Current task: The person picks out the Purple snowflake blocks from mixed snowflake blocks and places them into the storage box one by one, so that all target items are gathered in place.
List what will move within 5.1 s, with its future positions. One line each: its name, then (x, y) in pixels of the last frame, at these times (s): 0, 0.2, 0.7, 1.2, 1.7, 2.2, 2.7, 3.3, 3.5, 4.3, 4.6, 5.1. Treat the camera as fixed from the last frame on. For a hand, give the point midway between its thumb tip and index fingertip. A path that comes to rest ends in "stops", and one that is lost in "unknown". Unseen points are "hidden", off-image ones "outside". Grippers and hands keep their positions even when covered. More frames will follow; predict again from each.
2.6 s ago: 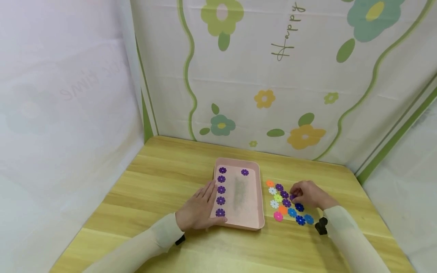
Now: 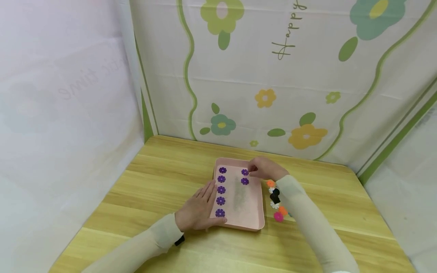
purple snowflake block: (285, 195) (285, 195) (285, 195) (285, 195) (285, 195) (284, 195) (285, 191) (265, 186) (258, 185) (245, 190) stops
right hand: (250, 176) (258, 177) (282, 189) (288, 197) (284, 198) (286, 197) (288, 189) (267, 185) (259, 185) (244, 187) (244, 187) (255, 185)

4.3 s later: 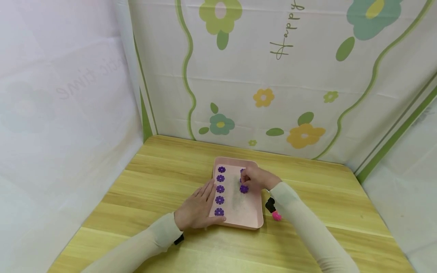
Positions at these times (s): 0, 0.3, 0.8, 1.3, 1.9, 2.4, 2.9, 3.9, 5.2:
purple snowflake block: (284, 202) (284, 202) (284, 202) (284, 202) (284, 202) (283, 201) (284, 203) (261, 192) (244, 201)
right hand: (243, 186) (243, 187) (254, 184) (277, 193) (284, 201) (283, 205) (285, 203) (262, 191) (246, 195)

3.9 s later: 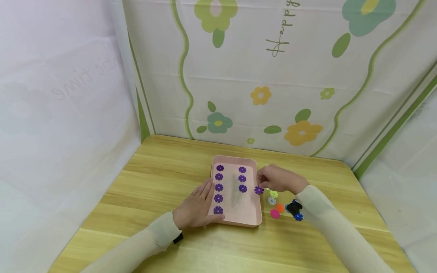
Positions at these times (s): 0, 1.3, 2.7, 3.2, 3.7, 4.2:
purple snowflake block: (259, 190) (242, 199) stops
purple snowflake block: hidden hidden (276, 183) (277, 185) (271, 184) (256, 191)
right hand: (261, 189) (245, 193) (275, 185) (277, 185) (274, 184) (259, 190)

